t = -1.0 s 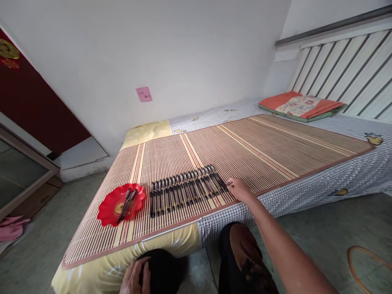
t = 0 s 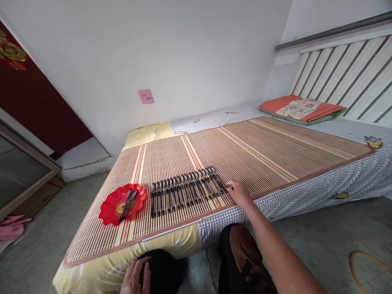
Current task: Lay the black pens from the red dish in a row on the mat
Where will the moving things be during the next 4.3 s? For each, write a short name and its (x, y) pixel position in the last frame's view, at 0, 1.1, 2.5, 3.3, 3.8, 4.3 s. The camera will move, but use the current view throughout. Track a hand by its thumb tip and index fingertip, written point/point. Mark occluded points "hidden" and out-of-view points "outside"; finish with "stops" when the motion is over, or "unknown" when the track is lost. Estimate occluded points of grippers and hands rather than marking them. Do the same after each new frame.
black pen: hidden hidden hidden (131, 198) (132, 195) (166, 253)
left hand: (148, 265)/(150, 259) (148, 265)/(150, 259) (137, 263)/(140, 257) (132, 203)/(129, 204) (135, 199)/(128, 203) (167, 257)/(168, 252)

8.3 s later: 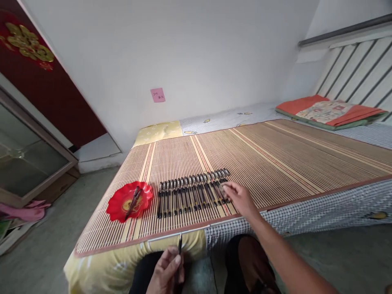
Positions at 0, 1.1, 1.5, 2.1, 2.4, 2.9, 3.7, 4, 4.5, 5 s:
black pen: (179, 249) outside outside (196, 291) outside (186, 283) (191, 271) (192, 268) (194, 268) (201, 260)
thin pen refill: hidden hidden hidden hidden hidden (235, 259) (216, 258) (216, 255) (216, 257) (217, 250)
left hand: (180, 254)/(178, 252) (192, 277)/(195, 293) (193, 286)/outside (200, 290)/(199, 293) (202, 288)/outside (192, 279)/(196, 290) (210, 279)/(203, 286) (210, 276)/(204, 282) (212, 277)/(206, 282) (217, 268)/(215, 274)
right hand: (223, 187)/(218, 186) (190, 267)/(195, 270) (195, 270)/(193, 273) (198, 267)/(197, 272) (203, 263)/(201, 262) (247, 233)/(243, 231) (225, 239)/(220, 241) (228, 233)/(222, 236) (223, 239)/(218, 244) (221, 233)/(218, 235)

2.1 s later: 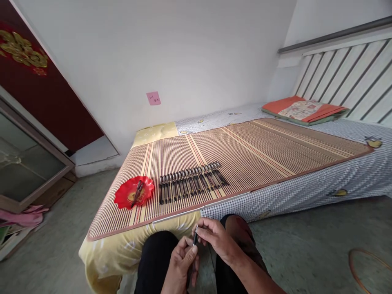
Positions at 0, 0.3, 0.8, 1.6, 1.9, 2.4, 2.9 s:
black pen: (194, 245) (196, 260) (187, 243) (190, 233) (190, 231) (192, 230) (197, 224)
thin pen refill: hidden hidden (222, 220) (209, 221) (208, 219) (208, 220) (209, 215)
left hand: (197, 243)/(196, 250) (198, 243)/(205, 257) (191, 238)/(194, 249) (204, 235)/(199, 244) (204, 233)/(200, 241) (205, 233)/(202, 240) (209, 226)/(208, 234)
right hand: (195, 227)/(194, 234) (198, 225)/(198, 228) (230, 200)/(228, 201) (214, 206)/(211, 210) (216, 202)/(212, 206) (212, 205)/(209, 211) (211, 200)/(209, 204)

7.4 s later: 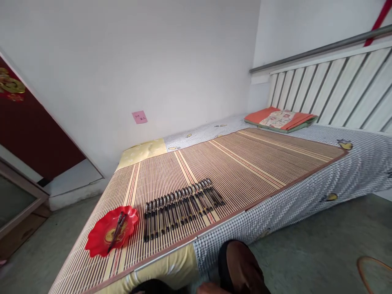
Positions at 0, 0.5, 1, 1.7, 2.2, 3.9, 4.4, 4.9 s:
black pen: hidden hidden (119, 225) (165, 275) (183, 292) hidden hidden hidden
pen cap: hidden hidden hidden hidden (187, 277) (212, 179) stops

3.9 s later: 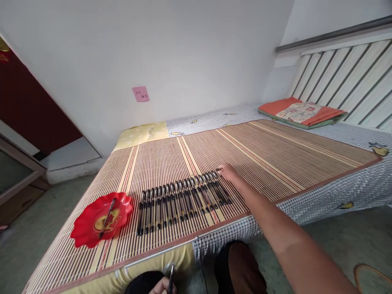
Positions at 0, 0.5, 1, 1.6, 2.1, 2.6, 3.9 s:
right hand: (217, 172)/(216, 169) (217, 173)/(215, 170) (220, 170)/(218, 168) (173, 281)/(177, 285) outside outside (218, 258)/(216, 250)

